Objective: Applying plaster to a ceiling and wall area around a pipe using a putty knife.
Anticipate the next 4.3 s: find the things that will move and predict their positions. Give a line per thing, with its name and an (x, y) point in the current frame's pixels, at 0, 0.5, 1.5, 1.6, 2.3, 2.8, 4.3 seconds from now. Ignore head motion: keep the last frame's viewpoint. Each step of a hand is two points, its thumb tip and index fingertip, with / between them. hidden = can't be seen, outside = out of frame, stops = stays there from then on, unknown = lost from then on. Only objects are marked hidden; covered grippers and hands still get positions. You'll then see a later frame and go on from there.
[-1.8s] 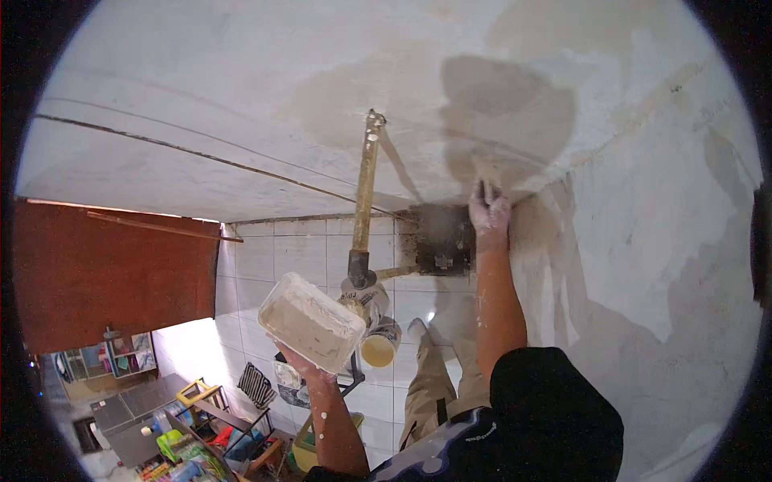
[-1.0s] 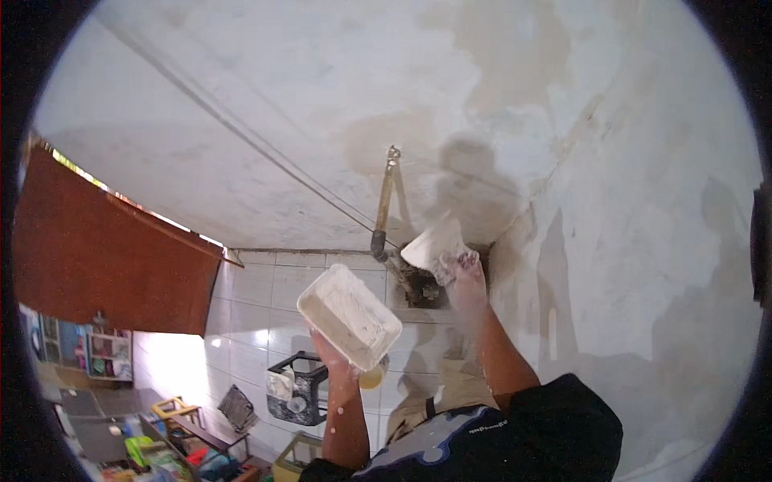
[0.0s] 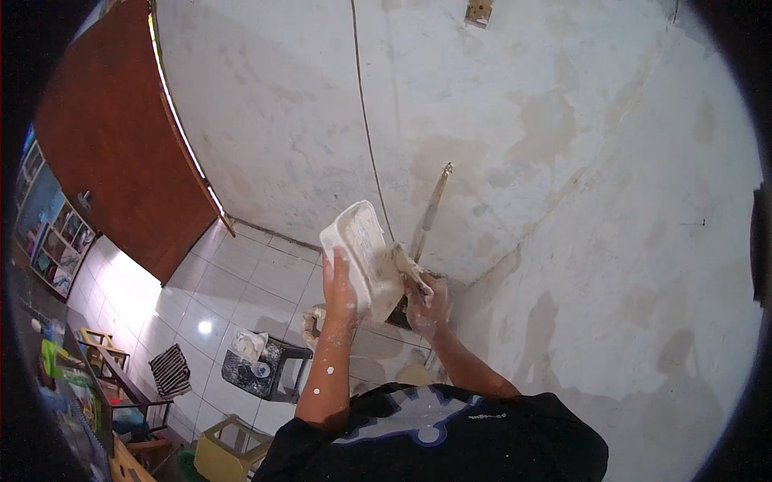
white rectangular plaster tub: (364, 258) (353, 252) (350, 264) (351, 263) (351, 270) (345, 265) (337, 270)
plaster-covered putty knife: (410, 268) (390, 279) (399, 263) (400, 263) (412, 252) (397, 266) (365, 259)
left hand: (332, 248)/(343, 238) (328, 239)/(332, 229) (327, 277)/(323, 252) (327, 275)/(323, 251) (305, 270)/(327, 248) (302, 274)/(321, 244) (311, 274)/(330, 248)
right hand: (410, 284)/(419, 273) (389, 291)/(391, 279) (400, 297)/(407, 274) (400, 299)/(406, 274) (422, 272)/(417, 268) (403, 289)/(401, 281) (361, 292)/(363, 277)

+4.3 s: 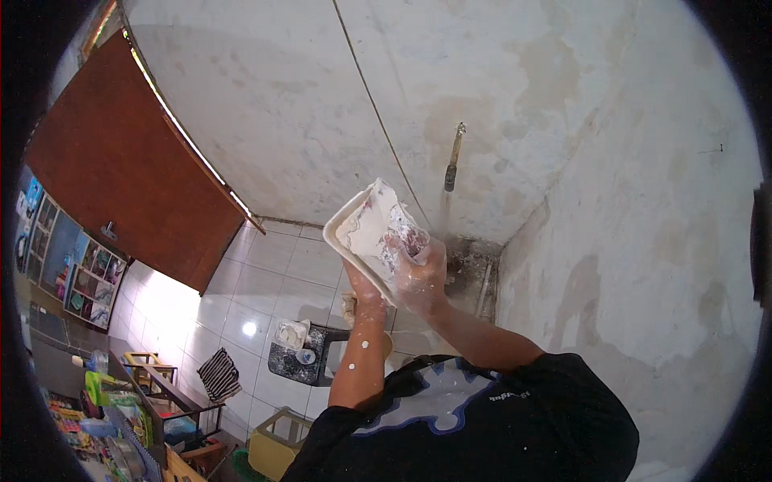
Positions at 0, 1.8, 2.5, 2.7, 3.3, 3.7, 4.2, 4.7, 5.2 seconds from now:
white rectangular plaster tub: (364, 239) (415, 273) (436, 273) (447, 264) (447, 268) (452, 271) (461, 271) (452, 272) (442, 277)
plaster-covered putty knife: (388, 222) (477, 243) (450, 238) (474, 231) (467, 236) (480, 241) (480, 236) (477, 246) (467, 234)
left hand: (339, 246)/(354, 218) (402, 264)/(405, 271) (433, 269)/(425, 271) (448, 258)/(436, 260) (448, 262)/(436, 265) (448, 265)/(443, 268) (460, 263)/(448, 269) (451, 264)/(440, 269) (448, 275)/(448, 280)
right hand: (390, 255)/(389, 240) (481, 248)/(480, 247) (452, 238)/(451, 236) (480, 235)/(476, 233) (471, 239)/(470, 235) (484, 244)/(483, 242) (482, 235)/(481, 235) (481, 250)/(478, 246) (462, 239)/(466, 237)

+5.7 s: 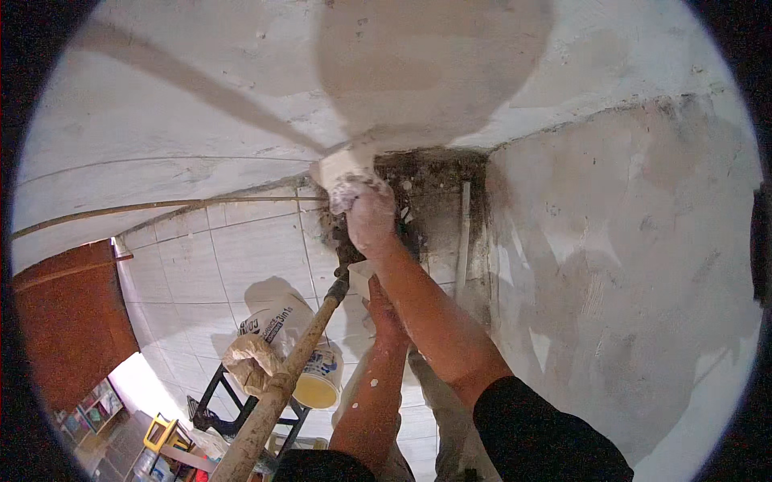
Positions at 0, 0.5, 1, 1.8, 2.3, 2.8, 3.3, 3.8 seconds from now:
white rectangular plaster tub: (359, 277) (393, 283) (395, 277) (392, 256) (384, 243) (390, 251) (396, 259) (403, 268)
plaster-covered putty knife: (345, 172) (442, 139) (411, 158) (397, 174) (366, 117) (317, 156) (349, 120) (497, 150)
left hand: (379, 279)/(390, 268) (378, 270)/(378, 270) (388, 264)/(384, 265) (401, 253)/(396, 251) (387, 248)/(385, 250) unknown
right hand: (350, 185)/(348, 176) (442, 154)/(440, 142) (415, 159)/(415, 145) (416, 169)/(403, 160) (392, 111)/(376, 104) (338, 155)/(325, 148) (375, 129)/(353, 117) (511, 163)/(506, 157)

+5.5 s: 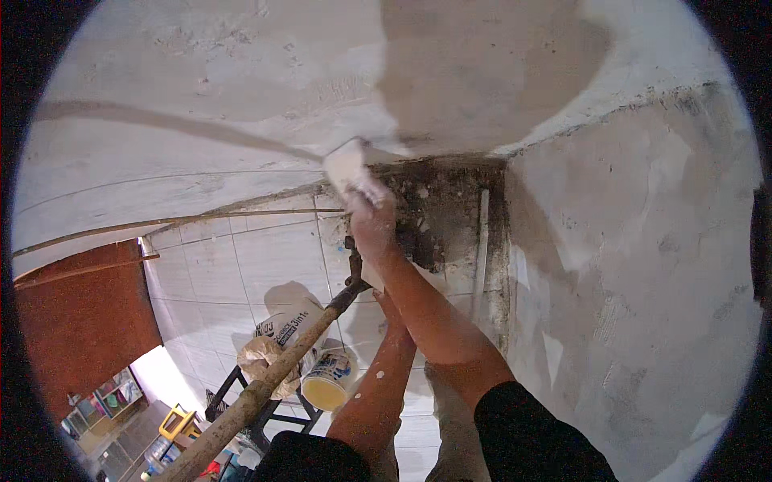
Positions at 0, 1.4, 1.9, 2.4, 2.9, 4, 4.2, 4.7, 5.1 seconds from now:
white rectangular plaster tub: (372, 276) (367, 314) (378, 340) (369, 355) (383, 345) (373, 345) stops
plaster-covered putty knife: (350, 167) (343, 149) (448, 154) (324, 147) (417, 92) (371, 112) (341, 142) (384, 107) (338, 162)
left hand: (396, 276)/(397, 263) (362, 323)/(368, 304) (358, 347)/(366, 327) (353, 356)/(354, 336) (357, 351)/(374, 333) (364, 345)/(383, 331) (360, 346)/(378, 330) (367, 345)/(388, 333) (356, 343)/(378, 331)
right hand: (351, 189)/(351, 179) (348, 173)/(344, 153) (403, 183)/(431, 126) (306, 186)/(300, 148) (382, 156)/(397, 87) (359, 169)/(373, 100) (319, 178)/(317, 132) (361, 160)/(385, 105) (333, 200)/(327, 159)

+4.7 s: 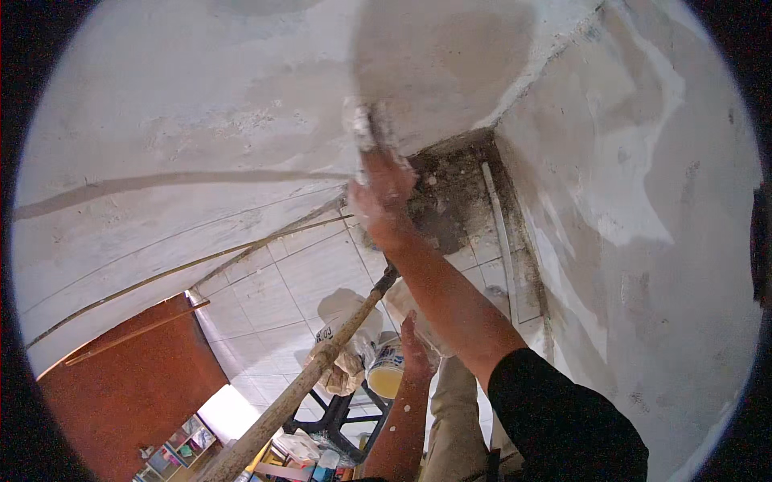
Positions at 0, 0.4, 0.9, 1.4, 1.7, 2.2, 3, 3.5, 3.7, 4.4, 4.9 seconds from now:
white rectangular plaster tub: (413, 311) (413, 315) (403, 311) (416, 316) (414, 309) (420, 314) (424, 306) (422, 308) (421, 308) (426, 282) (425, 370)
plaster-covered putty knife: (365, 125) (347, 174) (359, 127) (382, 166) (421, 91) (397, 169) (360, 167) (441, 137) (403, 142) (491, 255) (525, 337)
left hand: (408, 316)/(425, 303) (399, 317)/(416, 304) (406, 319)/(423, 306) (399, 319)/(414, 307) (403, 317)/(419, 305) (397, 317)/(415, 300) (402, 311)/(421, 298) (402, 311)/(423, 297) (395, 311)/(415, 296) (410, 298)/(401, 273) (422, 399)/(376, 331)
right hand: (362, 168)/(365, 125) (351, 204)/(338, 174) (333, 173)/(343, 132) (387, 201)/(384, 173) (400, 131)/(404, 119) (404, 202)/(400, 175) (382, 188)/(374, 169) (428, 154)/(435, 134) (407, 163)/(413, 147) (500, 281)/(514, 263) (533, 369)/(534, 346)

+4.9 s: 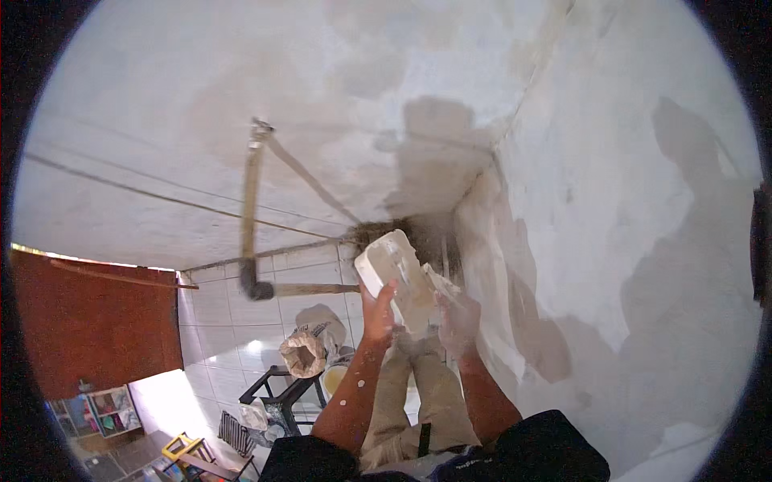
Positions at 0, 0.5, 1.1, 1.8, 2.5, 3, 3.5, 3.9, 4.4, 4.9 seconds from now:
white rectangular plaster tub: (396, 278) (325, 357) (198, 430) (175, 459) outside outside outside (226, 446) (136, 273) (91, 241)
plaster-covered putty knife: (442, 283) (383, 369) (237, 435) (182, 435) (236, 469) outside (182, 479) (184, 406) (104, 72) hidden
left hand: (394, 281)/(377, 264) (313, 375)/(298, 318) (187, 446)/(171, 396) outside/(163, 438) outside/(184, 447) (174, 480)/(186, 445) (170, 472)/(187, 437) (160, 429)/(192, 398) (85, 280)/(115, 228) (55, 256)/(82, 212)
right hand: (446, 302)/(447, 291) (397, 393)/(389, 375) (258, 453)/(246, 438) (200, 450)/(199, 441) (244, 480)/(228, 460) outside outside (204, 446)/(221, 396) (112, 79)/(119, 55) unknown

